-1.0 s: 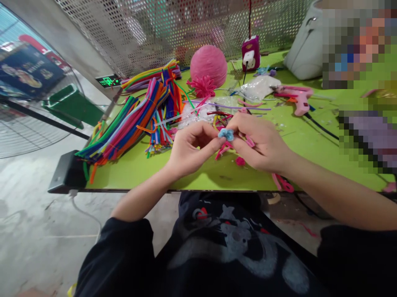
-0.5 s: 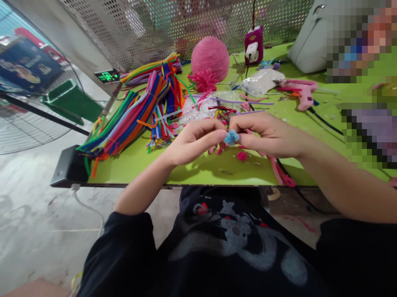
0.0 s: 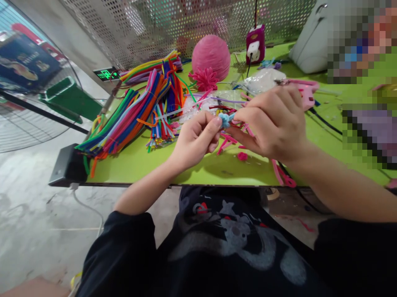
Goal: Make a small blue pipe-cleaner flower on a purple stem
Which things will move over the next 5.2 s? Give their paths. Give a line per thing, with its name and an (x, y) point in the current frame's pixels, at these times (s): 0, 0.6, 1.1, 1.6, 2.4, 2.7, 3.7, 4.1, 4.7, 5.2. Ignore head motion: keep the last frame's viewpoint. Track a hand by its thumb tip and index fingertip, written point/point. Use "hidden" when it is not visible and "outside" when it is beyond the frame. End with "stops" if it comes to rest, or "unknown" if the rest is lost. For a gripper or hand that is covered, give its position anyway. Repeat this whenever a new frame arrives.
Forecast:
light blue pipe-cleaner flower: (225, 120) (231, 127) (229, 130) (226, 125) (231, 140) (228, 119) (233, 141) (230, 124) (231, 137) (230, 125)
left hand: (230, 117)/(213, 132) (232, 139)/(222, 145) (232, 141)/(232, 130) (234, 128)/(221, 136) (234, 146)/(228, 145) (232, 122)/(218, 131) (239, 138)/(227, 142) (233, 125)/(218, 135) (236, 139)/(226, 138) (234, 125)/(219, 133)
right hand: (222, 135)/(233, 125) (234, 131)/(240, 139) (233, 129)/(242, 139) (231, 125)/(234, 128) (228, 135)/(239, 142) (231, 119)/(238, 128) (231, 141)/(250, 143) (236, 118)/(243, 132) (234, 143)/(243, 146) (234, 122)/(240, 130)

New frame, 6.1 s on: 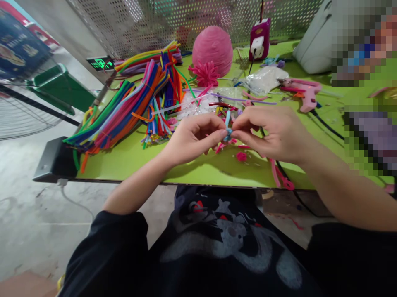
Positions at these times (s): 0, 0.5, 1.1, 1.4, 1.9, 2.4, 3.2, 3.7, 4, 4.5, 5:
light blue pipe-cleaner flower: (228, 134) (230, 133) (235, 148) (234, 153) (234, 157) (235, 161) (238, 159) (232, 141) (230, 138) (230, 136) (226, 132)
left hand: (236, 143)/(226, 138) (230, 137)/(224, 137) (229, 159)/(235, 157) (230, 163)/(231, 160) (231, 163)/(228, 161) (230, 163)/(230, 160) (234, 169)/(229, 165) (233, 144)/(227, 144) (239, 137)/(226, 141) (229, 136)/(227, 140) (225, 137)/(225, 140)
right hand: (231, 133)/(235, 138) (234, 138)/(232, 142) (240, 145)/(232, 148) (244, 149)/(232, 151) (249, 150)/(235, 154) (242, 148)/(234, 156) (241, 148)/(240, 158) (232, 144)/(234, 145) (231, 143)/(232, 141) (233, 139)/(231, 139) (231, 133)/(229, 136)

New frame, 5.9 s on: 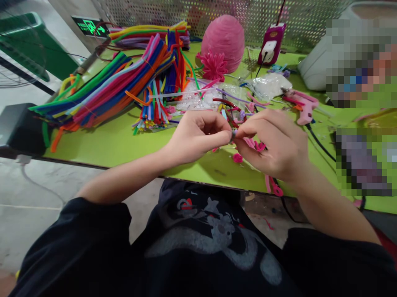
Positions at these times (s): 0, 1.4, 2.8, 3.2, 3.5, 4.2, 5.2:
light blue pipe-cleaner flower: (234, 134) (229, 136) (233, 133) (227, 137) (206, 112) (196, 99) (204, 112)
purple pipe cleaner: (244, 101) (244, 101) (244, 101) (244, 101) (244, 101) (270, 28) (254, 146)
scissors with red and yellow handles: (228, 106) (228, 106) (228, 106) (228, 106) (229, 113) (245, 104) (224, 128)
left hand: (232, 137)/(229, 140) (229, 132)/(228, 132) (236, 140)/(234, 133) (228, 142)/(229, 139) (212, 119)/(203, 115) (203, 106)/(198, 110) (208, 119)/(207, 126)
right hand: (239, 133)/(234, 141) (238, 132)/(232, 136) (240, 130)/(241, 135) (254, 126)/(253, 133) (243, 113)/(242, 116) (242, 116)/(251, 114) (213, 143)/(232, 136)

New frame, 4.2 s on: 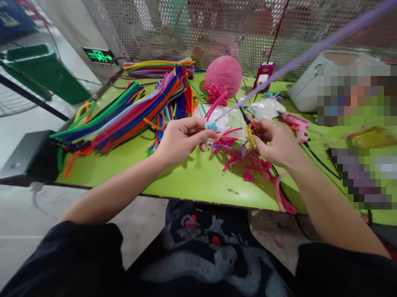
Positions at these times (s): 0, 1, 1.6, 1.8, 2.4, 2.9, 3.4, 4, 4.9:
light blue pipe-cleaner flower: (212, 127) (220, 139) (222, 144) (222, 142) (222, 140) (221, 138) (222, 140) (219, 136) (229, 139)
purple pipe cleaner: (273, 78) (268, 168) (266, 168) (264, 165) (265, 171) (267, 169) (269, 165) (234, 162) (234, 162)
scissors with red and yellow handles: (251, 128) (236, 151) (236, 154) (236, 153) (237, 154) (238, 154) (237, 154) (249, 142) hidden
left hand: (219, 134)/(213, 135) (227, 147)/(222, 150) (223, 150)/(222, 153) (224, 149)/(221, 152) (231, 147)/(220, 154) (228, 145)/(216, 152) (230, 153)/(217, 156) (221, 141)/(226, 138) (239, 147)/(223, 147)
right hand: (249, 138)/(257, 137) (227, 164)/(243, 157) (237, 164)/(250, 162) (238, 163)/(252, 164) (238, 162)/(254, 167) (239, 161)/(250, 165) (236, 163)/(245, 165) (267, 123)/(267, 128) (236, 140)/(234, 145)

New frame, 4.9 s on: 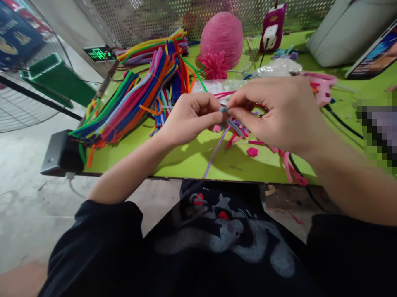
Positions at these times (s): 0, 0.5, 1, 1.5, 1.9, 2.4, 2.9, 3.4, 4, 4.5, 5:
light blue pipe-cleaner flower: (224, 111) (237, 91) (233, 115) (243, 122) (237, 106) (236, 111) (238, 115) (233, 123) (238, 114) (239, 115) (237, 121)
left hand: (234, 118)/(219, 122) (238, 87)/(224, 106) (244, 114)/(223, 126) (246, 120)/(227, 133) (235, 104)/(227, 121) (242, 113)/(223, 127) (244, 115)/(230, 119) (246, 121)/(235, 120) (244, 101)/(224, 116) (244, 109)/(231, 115) (243, 136)/(233, 120)
right hand: (232, 111)/(229, 117) (233, 96)/(242, 105) (231, 117)/(239, 121) (230, 112)/(237, 124) (236, 112)/(238, 120) (231, 115)/(237, 122) (235, 114)/(243, 125) (235, 127)/(245, 135) (248, 109)/(243, 116) (243, 120)/(239, 114) (241, 120)/(241, 124)

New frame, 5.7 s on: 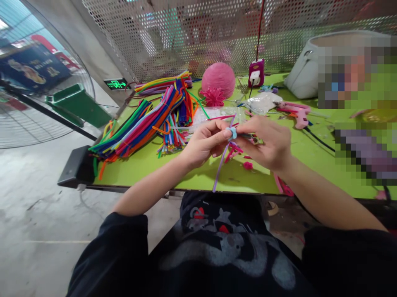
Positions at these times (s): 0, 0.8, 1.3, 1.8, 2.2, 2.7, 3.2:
light blue pipe-cleaner flower: (233, 132) (234, 134) (237, 124) (233, 132) (229, 123) (228, 131) (231, 129)
left hand: (239, 131)/(226, 134) (240, 140)/(230, 135) (213, 117)/(224, 122) (232, 134)/(227, 131) (233, 125)/(220, 131) (233, 127)/(221, 139) (242, 138)/(225, 139)
right hand: (232, 138)/(232, 139) (237, 137)/(235, 142) (236, 129)/(235, 127) (230, 133)/(228, 135) (237, 126)/(237, 131) (230, 135)/(235, 141) (230, 132)/(238, 138)

